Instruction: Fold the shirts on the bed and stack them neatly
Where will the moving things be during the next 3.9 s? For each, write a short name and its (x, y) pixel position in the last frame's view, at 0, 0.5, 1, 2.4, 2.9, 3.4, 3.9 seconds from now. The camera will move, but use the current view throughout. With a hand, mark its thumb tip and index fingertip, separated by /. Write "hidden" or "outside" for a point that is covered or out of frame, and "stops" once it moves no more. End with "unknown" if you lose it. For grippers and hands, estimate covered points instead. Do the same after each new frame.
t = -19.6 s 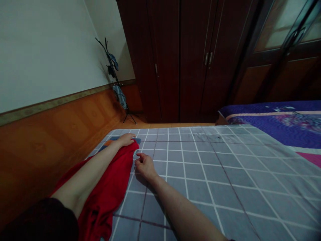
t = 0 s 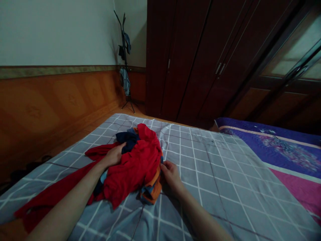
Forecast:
red shirt: hidden (118, 169) (118, 169) (151, 175) (133, 161) (118, 149) (118, 149)
orange and blue striped shirt: (152, 186) (158, 151) (187, 171) (184, 171) (178, 168) (171, 164) (187, 159)
navy shirt with light blue panels: hidden (107, 144) (139, 132) stops
right hand: (158, 163)/(160, 168) (179, 131)/(178, 136) (202, 156)/(201, 159) (198, 160)/(194, 160) unknown

